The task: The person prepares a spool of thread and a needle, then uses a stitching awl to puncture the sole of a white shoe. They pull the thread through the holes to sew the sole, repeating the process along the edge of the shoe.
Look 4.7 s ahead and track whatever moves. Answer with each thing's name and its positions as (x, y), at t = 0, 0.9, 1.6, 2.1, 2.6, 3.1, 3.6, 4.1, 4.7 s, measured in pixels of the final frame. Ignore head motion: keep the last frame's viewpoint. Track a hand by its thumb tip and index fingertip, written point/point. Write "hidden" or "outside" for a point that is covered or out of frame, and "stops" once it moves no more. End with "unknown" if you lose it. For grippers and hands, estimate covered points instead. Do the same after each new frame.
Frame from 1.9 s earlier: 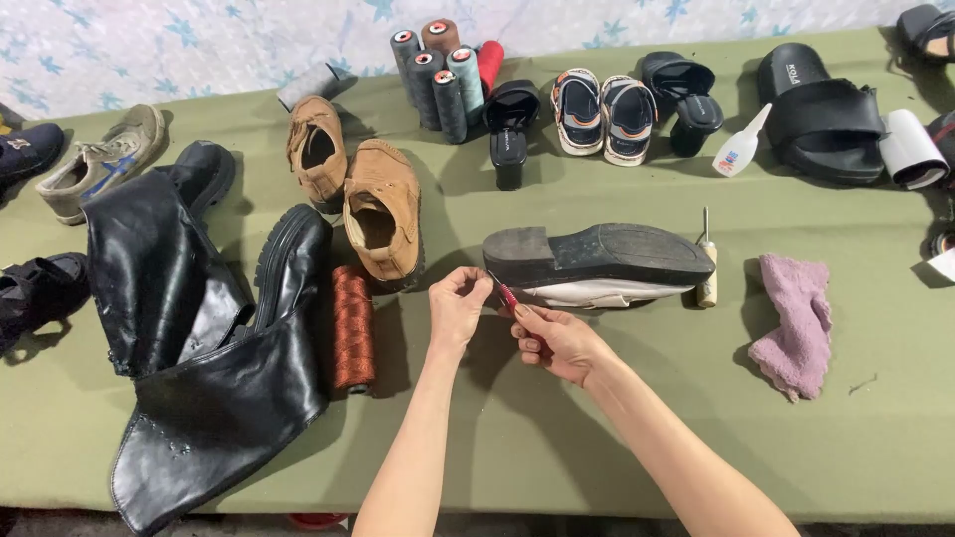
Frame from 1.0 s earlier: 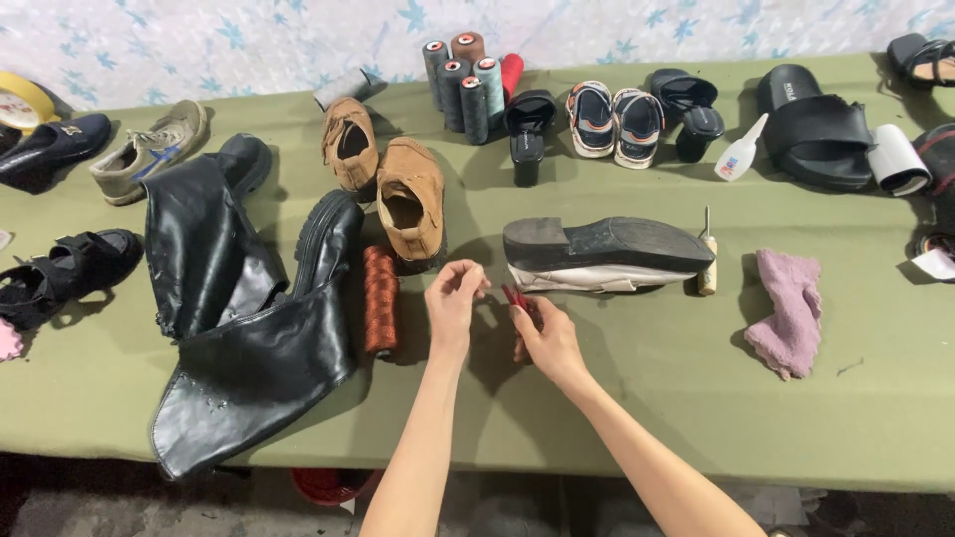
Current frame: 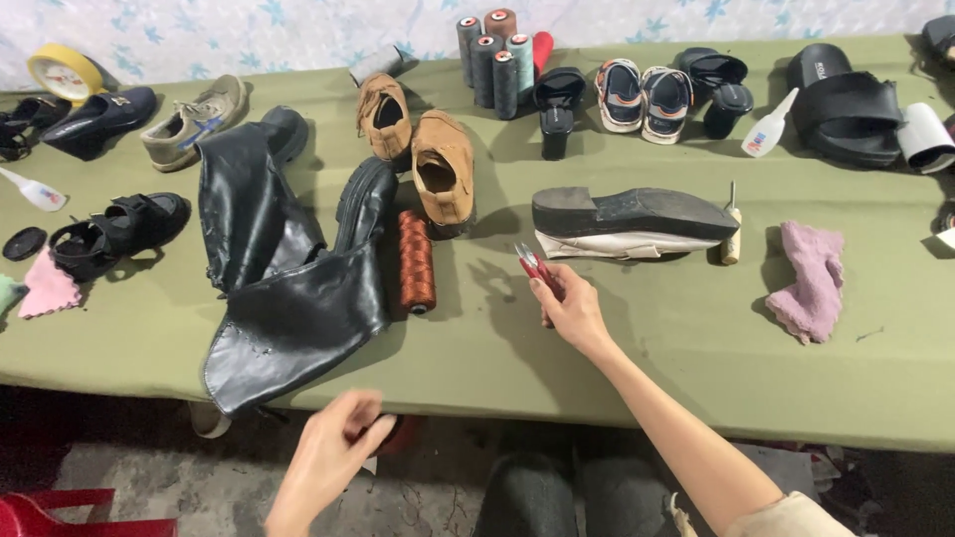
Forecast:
red thread snips: (533, 267) (771, 211) (761, 239) stops
copper-brown thread spool: (415, 261) (415, 261) (415, 261) (415, 261) (415, 261) (416, 249) (488, 258) (494, 249) (466, 237)
wooden-handled stitching awl: (731, 233) (731, 233) (775, 219) (792, 230) (789, 222) stops
left hand: (387, 425)/(378, 418) (555, 249)/(532, 221) (546, 246)/(534, 227) (546, 248)/(537, 229) (517, 250)/(525, 227) (437, 284)/(402, 241) (499, 297)/(466, 242) (468, 240)/(511, 241) (451, 241)/(495, 220)
right hand: (536, 282)/(534, 277) (754, 226)/(780, 205) (777, 235)/(792, 236) (782, 255)/(820, 230) (680, 262)/(668, 238) (582, 284)/(560, 277) (516, 274)/(522, 246) (544, 235)/(540, 238) (523, 270)/(515, 277)

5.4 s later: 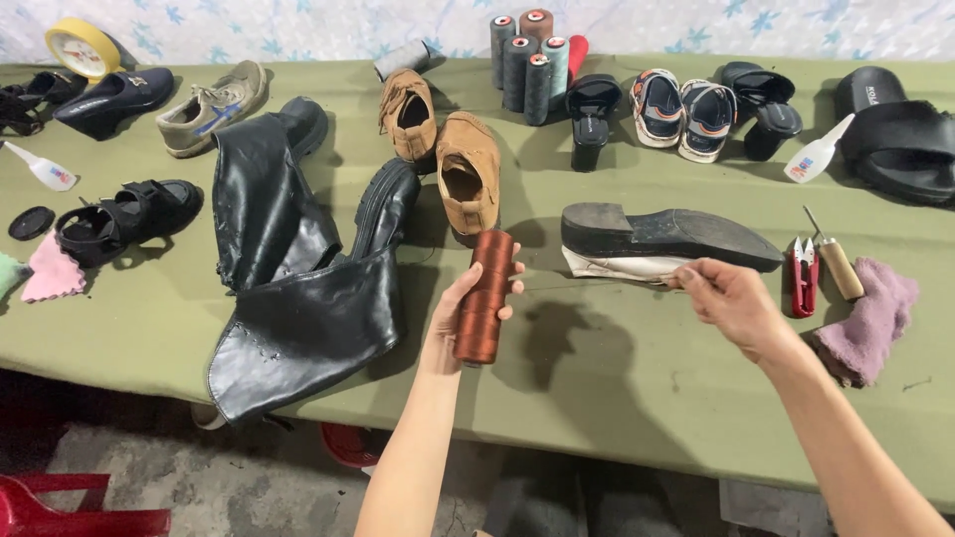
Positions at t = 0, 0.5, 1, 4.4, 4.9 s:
copper-brown thread spool: (485, 297) (468, 295) (475, 295) (517, 158) (517, 158)
length of brown thread: (597, 280) (629, 267) (706, 241) hidden (502, 385)
left hand: (478, 267)/(513, 247) (458, 257)/(498, 244) (470, 254)/(518, 255) (572, 202)/(585, 223) (519, 251)/(526, 250)
right hand: (689, 274)/(676, 281) (754, 241)/(741, 259) (901, 209)/(877, 217) unknown

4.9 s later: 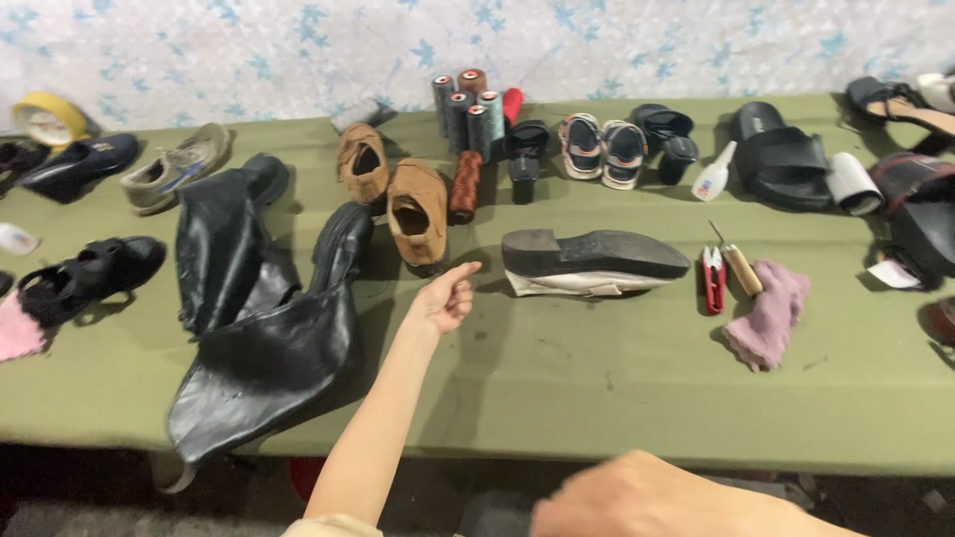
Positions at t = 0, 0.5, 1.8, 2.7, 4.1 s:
red thread snips: (713, 280) (713, 280) (486, 221) stops
length of brown thread: (452, 373) (460, 359) (469, 337) (477, 344) (472, 351)
left hand: (470, 266)/(477, 265) (470, 284)/(478, 287) (483, 280)/(489, 280) (490, 286)/(496, 286) (472, 287)/(476, 288)
right hand: outside (700, 272)/(691, 278) (493, 221)/(508, 231) (486, 221)/(497, 237) (483, 218)/(489, 237)

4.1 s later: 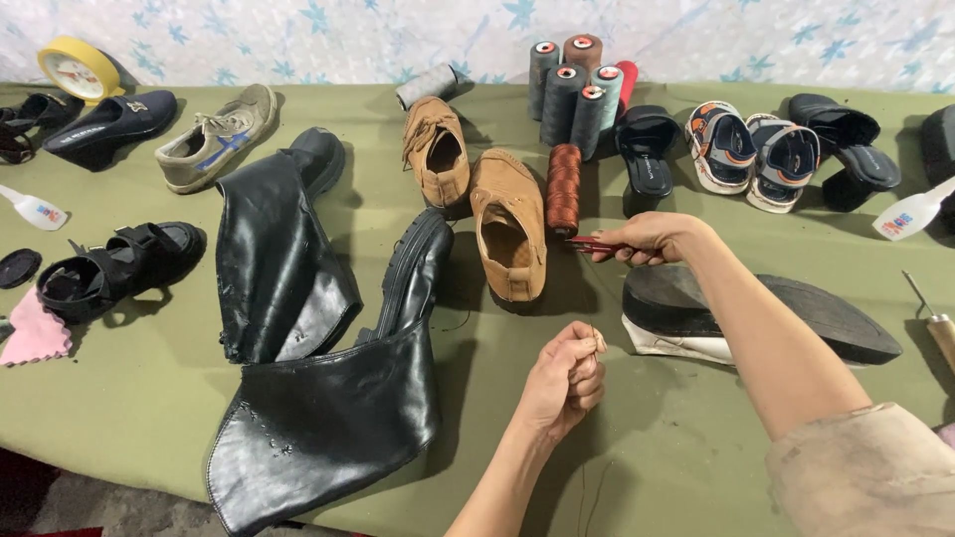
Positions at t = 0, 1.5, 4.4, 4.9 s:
red thread snips: (594, 245) (691, 242) (922, 307) outside
length of brown thread: (592, 433) hidden outside outside
left hand: (593, 342)/(600, 345) (464, 228)/(477, 255) (10, 490)/(38, 519) unknown
right hand: (595, 235)/(596, 259) (705, 230)/(703, 266) (931, 339)/(905, 327) outside

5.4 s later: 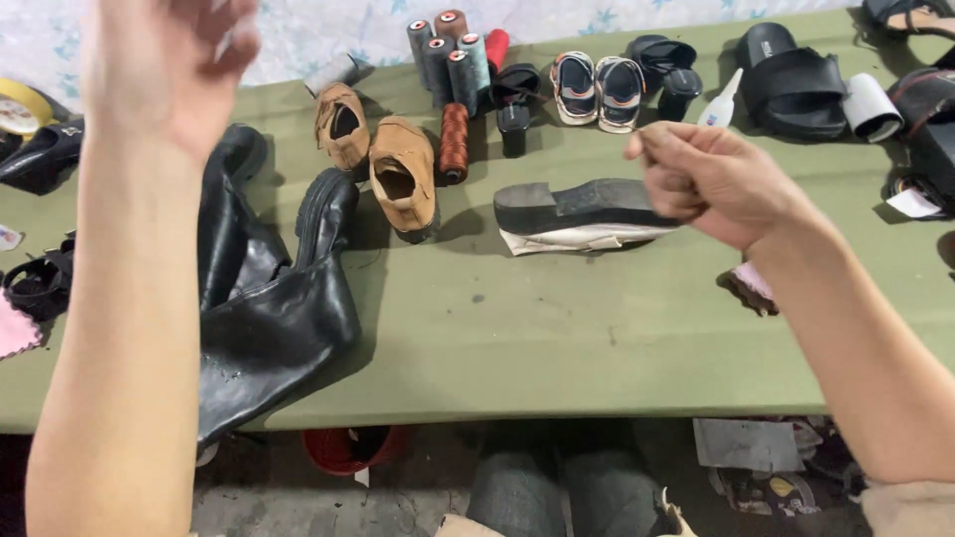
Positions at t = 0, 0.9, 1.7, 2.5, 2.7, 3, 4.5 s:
white shoe with black sole: (582, 215) (582, 215) (582, 215) (582, 215) (582, 215) (584, 207) (614, 169)
length of brown thread: (429, 268) (446, 271) (527, 241) (518, 245) (529, 236) (479, 287) (421, 275)
right hand: (651, 134)/(631, 162) (638, 218)/(628, 236) (550, 230)/(550, 244) (535, 226)/(535, 241) (587, 216)/(587, 212) (587, 250)/(570, 197) (650, 207)/(642, 190)

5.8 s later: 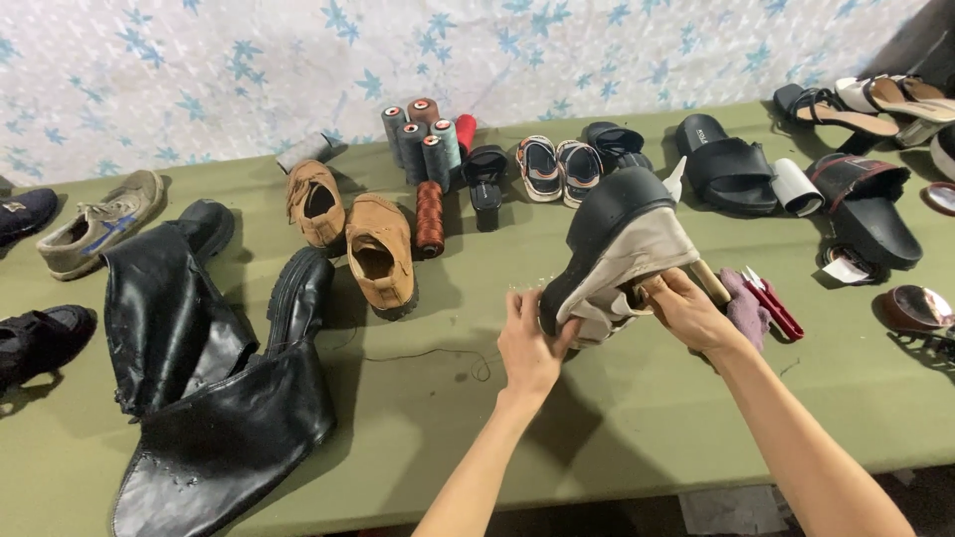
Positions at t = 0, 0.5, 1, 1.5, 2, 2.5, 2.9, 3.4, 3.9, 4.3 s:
white shoe with black sole: (619, 254) (550, 261) (490, 297) (528, 297) (565, 291) (566, 298) (567, 295) (566, 292) stops
length of brown thread: (440, 354) (429, 353) (401, 350) (414, 352) (438, 349) (455, 363) (454, 365) (455, 358) hidden hidden
left hand: (579, 319)/(546, 296) (547, 316)/(518, 305) (514, 323)/(497, 318) (504, 329)/(497, 330) (442, 310)/(450, 287) (449, 312)/(458, 306) (445, 308)/(446, 294) (404, 300)/(407, 297) (134, 156)/(132, 165) (418, 310)/(418, 310)
right hand: (656, 275)/(637, 280) (568, 295)/(586, 230) (519, 331)/(508, 265) (544, 323)/(525, 274) (564, 317)/(542, 276) (568, 320)/(545, 289) (569, 319)/(547, 288) (565, 309)/(541, 281) stops

